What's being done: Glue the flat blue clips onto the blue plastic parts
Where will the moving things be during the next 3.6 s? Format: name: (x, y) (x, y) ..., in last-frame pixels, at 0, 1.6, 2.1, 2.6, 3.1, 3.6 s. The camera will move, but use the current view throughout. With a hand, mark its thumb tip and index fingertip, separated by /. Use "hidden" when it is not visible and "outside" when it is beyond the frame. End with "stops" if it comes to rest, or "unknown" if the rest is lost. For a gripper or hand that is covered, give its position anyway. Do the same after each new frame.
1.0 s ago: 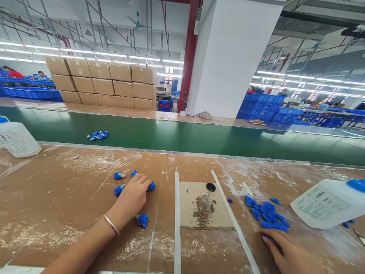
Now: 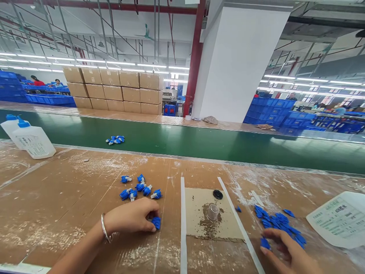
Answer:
blue and white plastic part: (156, 223) (176, 234) (165, 207) (169, 203) (169, 204) (172, 206)
left hand: (154, 230)/(158, 224) (183, 224)/(185, 222) (171, 196)/(174, 201) (175, 205)/(174, 197) (176, 205)/(175, 201) (179, 207)/(177, 204)

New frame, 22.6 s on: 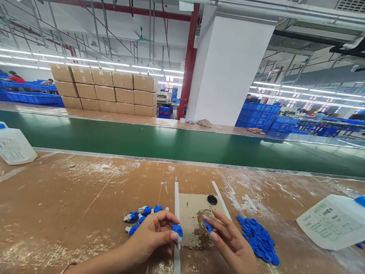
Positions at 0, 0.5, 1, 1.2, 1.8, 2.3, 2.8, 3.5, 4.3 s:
blue and white plastic part: (177, 233) (178, 241) (171, 229) (147, 191) (116, 196) stops
flat blue clip: hidden hidden hidden hidden hidden hidden (243, 235) (210, 218) (185, 235)
left hand: (180, 234)/(178, 225) (183, 248)/(181, 222) (177, 232)/(173, 222) (149, 193)/(151, 190) (166, 217)/(168, 208) (169, 232)/(168, 222) (174, 241)/(172, 234) (182, 233)/(187, 241) (179, 247)/(180, 222)

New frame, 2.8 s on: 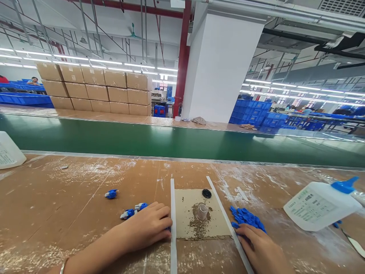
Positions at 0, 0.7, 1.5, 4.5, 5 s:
blue and white plastic part: (169, 228) (169, 231) (168, 225) (120, 185) (120, 185)
flat blue clip: (235, 225) (204, 211) (180, 227) hidden hidden
left hand: (170, 235)/(168, 229) (176, 226)/(182, 233) (173, 238)/(175, 216) (168, 238)/(174, 222) (171, 235)/(176, 222)
right hand: (242, 234)/(234, 232) (208, 215)/(201, 205) (185, 231)/(189, 221) (239, 248)/(235, 239) unknown

